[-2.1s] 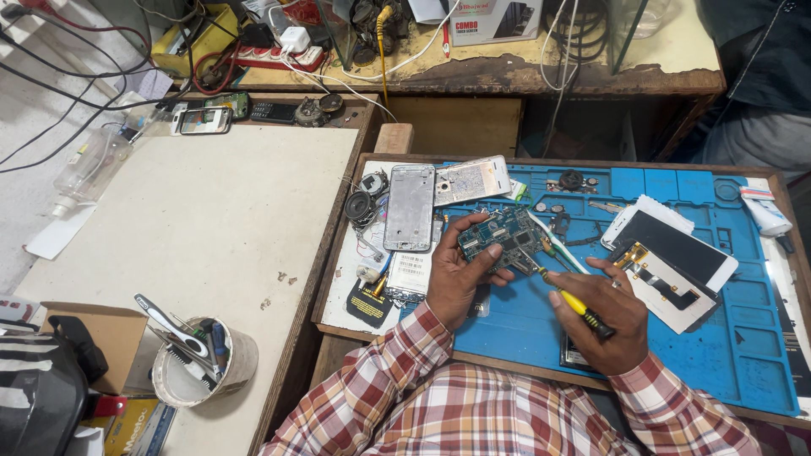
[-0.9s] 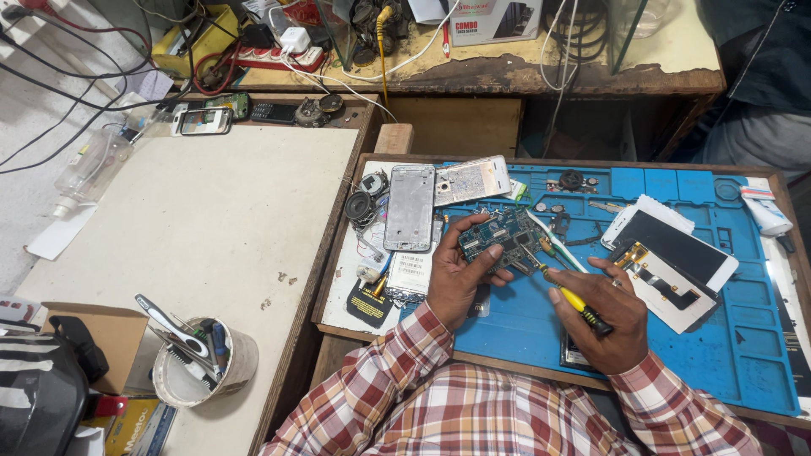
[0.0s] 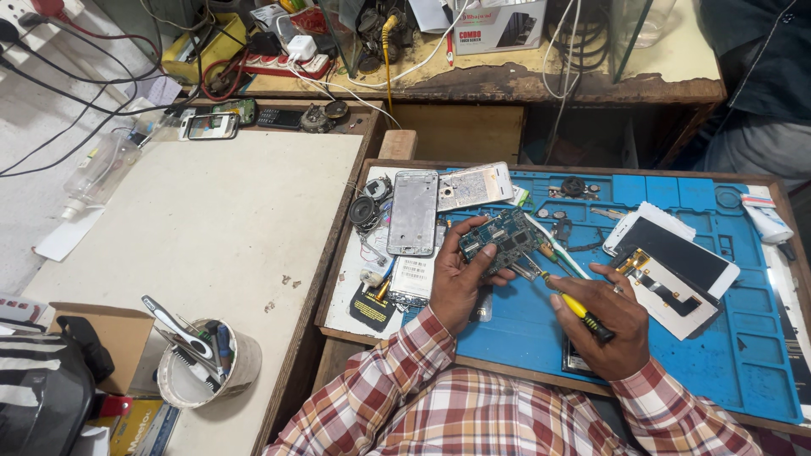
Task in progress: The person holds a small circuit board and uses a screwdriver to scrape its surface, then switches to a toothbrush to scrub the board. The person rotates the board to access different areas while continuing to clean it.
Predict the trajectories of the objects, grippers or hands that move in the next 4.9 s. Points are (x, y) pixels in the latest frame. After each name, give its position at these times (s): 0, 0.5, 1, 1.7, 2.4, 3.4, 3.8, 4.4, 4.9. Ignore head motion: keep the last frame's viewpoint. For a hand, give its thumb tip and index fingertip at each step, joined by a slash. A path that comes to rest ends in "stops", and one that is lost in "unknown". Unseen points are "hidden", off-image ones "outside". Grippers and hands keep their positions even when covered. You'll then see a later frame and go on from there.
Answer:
small blue-green circuit board: (502, 242) (506, 247) (505, 246) (504, 246) (510, 247) (519, 281) (520, 282) (518, 281) (504, 270)
yellow and black screwdriver: (565, 296) (566, 296) (562, 302) (561, 304) (564, 304) (586, 281) (586, 281) (590, 277) (600, 283)
left hand: (492, 248)/(487, 220) (500, 254)/(493, 223) (498, 252)/(489, 220) (498, 253)/(489, 219) (504, 258)/(498, 224) (510, 267)/(513, 249) (506, 263)/(512, 249) (469, 244)/(542, 244) (452, 241)/(537, 245)
right hand: (555, 302)/(553, 284) (557, 303)/(555, 281) (553, 309)/(549, 292) (553, 310)/(549, 293) (558, 309)/(551, 293) (543, 324)/(558, 276) (541, 327)/(558, 281) (549, 327)/(565, 278) (556, 309)/(577, 269)

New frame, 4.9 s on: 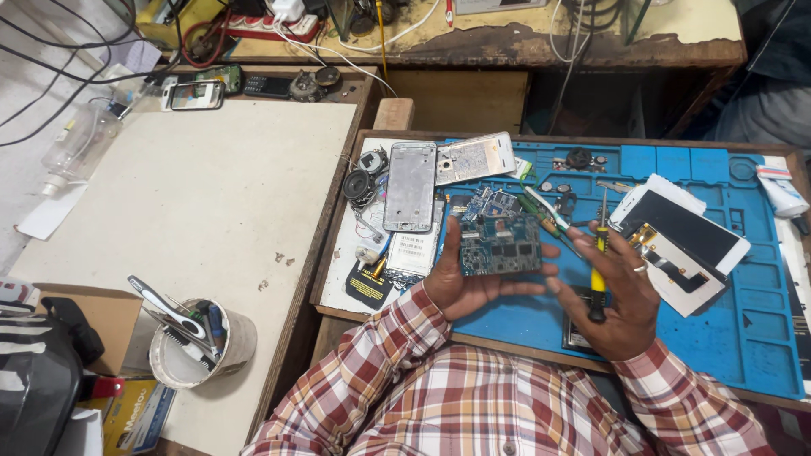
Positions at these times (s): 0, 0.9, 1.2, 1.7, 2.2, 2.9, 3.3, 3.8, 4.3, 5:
small blue-green circuit board: (501, 246) (502, 246) (503, 247) (472, 214) (467, 210) (478, 225) (471, 224) (474, 234) stops
yellow and black screwdriver: (599, 257) (575, 281) (569, 292) (546, 277) (514, 261) stops
white and green toothbrush: (563, 225) (563, 225) (563, 225) (563, 225) (571, 217) (570, 226) (530, 255) (501, 278) (520, 253) (518, 260)
left hand: (446, 216)/(535, 219) (452, 211)/(532, 221) (456, 211)/(528, 222) (420, 203)/(494, 190) (418, 199)/(468, 170) (438, 216)/(486, 193) (419, 207)/(499, 199) (423, 218)/(497, 198) (428, 234)/(496, 199) (447, 257)/(491, 194)
right hand: (553, 285)/(577, 244) (559, 281)/(558, 258) (553, 292)/(553, 271) (553, 286)/(539, 260) (578, 253)/(586, 238) (591, 257)/(585, 227) (551, 284)/(537, 248) (533, 300)/(519, 267) (552, 287)/(536, 251) (547, 293)/(532, 257)

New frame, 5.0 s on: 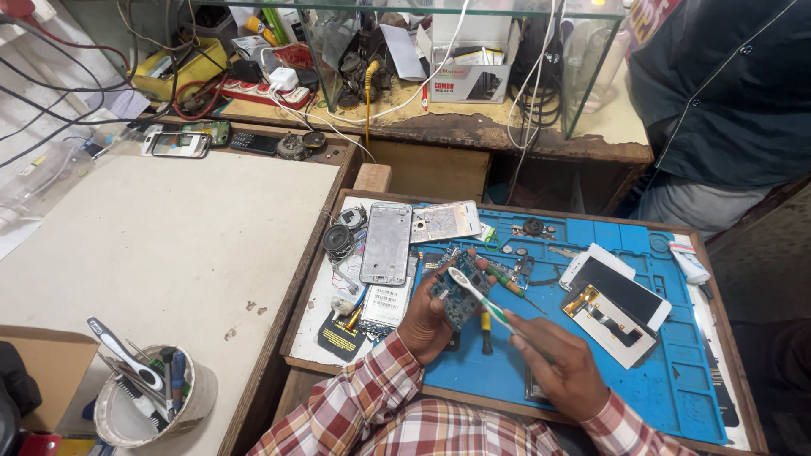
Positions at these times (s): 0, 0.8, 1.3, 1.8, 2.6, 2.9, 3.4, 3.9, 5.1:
white and green toothbrush: (495, 313) (500, 311) (496, 309) (492, 311) (481, 323) (508, 293) (490, 307) (499, 306) (504, 301)
left hand: (434, 305)/(471, 253) (427, 297)/(474, 253) (423, 295)/(472, 253) (423, 301)/(472, 255) (408, 282)/(473, 258) (405, 276)/(475, 265) (398, 274)/(473, 265) (423, 290)/(461, 245) (420, 301)/(468, 255)
right hand: (518, 347)/(505, 313) (522, 343)/(512, 308) (520, 343)/(508, 307) (514, 345)/(505, 309) (508, 355)/(497, 321) (526, 333)/(517, 294) (508, 341)/(501, 308) (522, 341)/(515, 307) (521, 338)/(518, 304)

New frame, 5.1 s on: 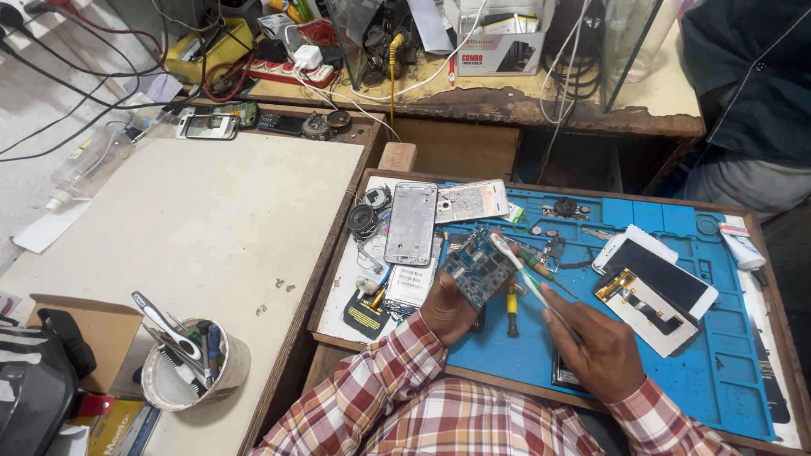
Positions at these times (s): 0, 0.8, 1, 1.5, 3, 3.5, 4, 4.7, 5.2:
small blue-green circuit board: (479, 269) (480, 268) (464, 254) (464, 256) (480, 255) (483, 258) (486, 267) (488, 280) (474, 255)
white and green toothbrush: (531, 282) (532, 281) (522, 295) (530, 285) (522, 305) (532, 293) (543, 281) (533, 292) (500, 331)
left hand: (443, 281)/(494, 235) (440, 279)/(492, 233) (432, 264)/(473, 224) (411, 246)/(487, 232) (459, 280)/(482, 219) (457, 278)/(479, 219) (454, 285)/(496, 230) (448, 289)/(508, 244) (428, 248)/(483, 226)
right hand: (549, 320)/(546, 286) (550, 318)/(546, 283) (541, 328)/(534, 295) (549, 321)/(543, 288) (544, 337)/(536, 303) (552, 324)/(546, 293) (561, 314)/(557, 281) (549, 322)/(543, 292) (535, 351)/(520, 322)

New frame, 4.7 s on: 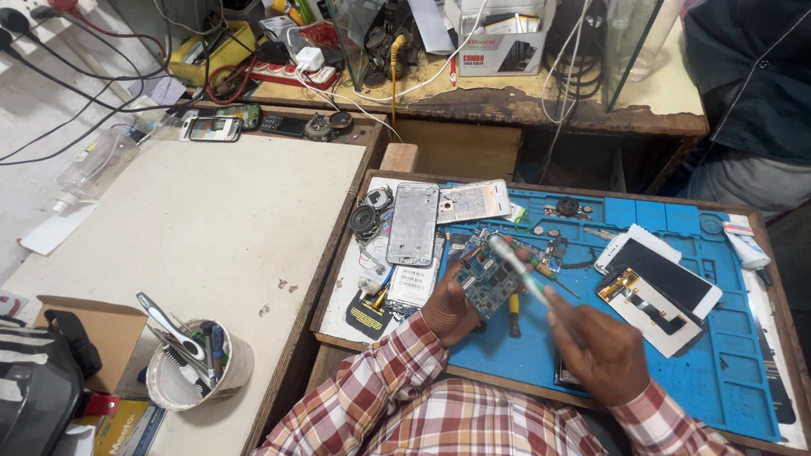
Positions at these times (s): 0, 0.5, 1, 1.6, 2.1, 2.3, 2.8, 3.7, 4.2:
small blue-green circuit board: (489, 277) (475, 252) (500, 287) (510, 298) (513, 297) (515, 301) (513, 302) (483, 248) (490, 264)
white and green toothbrush: (535, 289) (503, 328) (579, 269) (577, 268) (580, 266) (577, 266) (585, 263) (538, 284) (545, 279)
left hand: (449, 287)/(510, 242) (429, 246)/(485, 224) (454, 244)/(532, 263) (472, 251)/(537, 271) (462, 255)/(541, 270) (469, 259)/(547, 272) (470, 275)/(539, 265) (466, 264)/(469, 212) (459, 278)/(502, 226)
right hand: (551, 320)/(545, 290) (537, 348)/(522, 319) (551, 327)/(559, 283) (523, 353)/(550, 283) (528, 345)/(554, 278) (531, 350)/(553, 280) (532, 347)/(558, 278) (554, 317)/(547, 279) (561, 316)/(554, 282)

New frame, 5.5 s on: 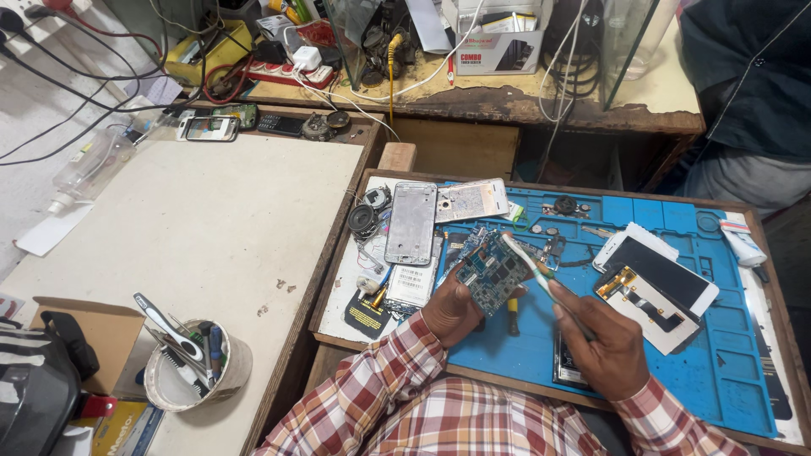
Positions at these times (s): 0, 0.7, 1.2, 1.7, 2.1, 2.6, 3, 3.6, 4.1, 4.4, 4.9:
small blue-green circuit board: (492, 272) (490, 279) (477, 256) (467, 251) (507, 285) (515, 294) stops
white and green toothbrush: (544, 281) (527, 298) (535, 286) (499, 333) (539, 290) (535, 294) stops
left hand: (459, 290)/(506, 234) (463, 295)/(504, 236) (453, 279)/(477, 220) (448, 266)/(469, 217) (502, 309)/(500, 236) (515, 313)/(519, 248) (519, 322)/(516, 248) (522, 331)/(521, 249) (520, 331)/(519, 250) (517, 321)/(517, 250) (515, 321)/(519, 251)
right hand: (559, 315)/(553, 281) (543, 329)/(536, 296) (551, 318)/(544, 286) (528, 357)/(512, 328) (524, 340)/(530, 307) (529, 334)/(531, 305) stops

